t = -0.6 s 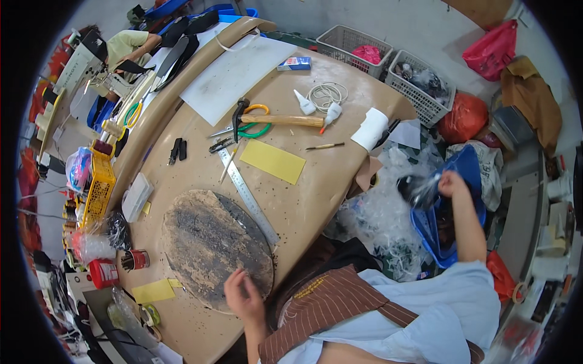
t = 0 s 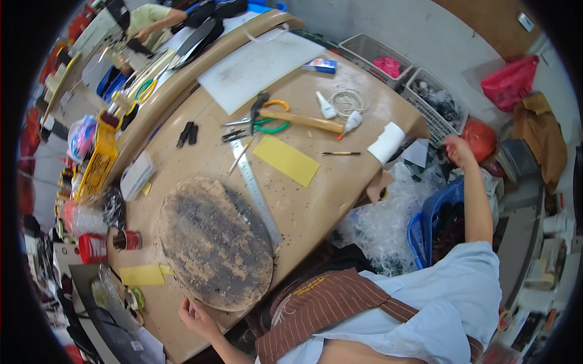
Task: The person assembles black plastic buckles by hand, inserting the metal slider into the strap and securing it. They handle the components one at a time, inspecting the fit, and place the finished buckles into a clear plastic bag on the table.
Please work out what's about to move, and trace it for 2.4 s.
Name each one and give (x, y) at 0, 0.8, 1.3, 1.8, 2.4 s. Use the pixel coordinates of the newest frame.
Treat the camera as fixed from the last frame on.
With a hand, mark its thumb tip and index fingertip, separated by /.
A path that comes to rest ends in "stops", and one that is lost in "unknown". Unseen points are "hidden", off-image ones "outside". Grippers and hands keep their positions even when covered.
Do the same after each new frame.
small dark metal slider: hidden (177, 278) (169, 276) (129, 265) hidden
left hand: (193, 304)/(186, 299) (183, 285)/(174, 278) (169, 282)/(164, 277) (131, 268)/(128, 264) (157, 227)/(153, 218)
right hand: (450, 139)/(448, 139) (353, 135)/(347, 124) (314, 184)/(309, 180) (314, 184)/(309, 182) (298, 194)/(296, 191)

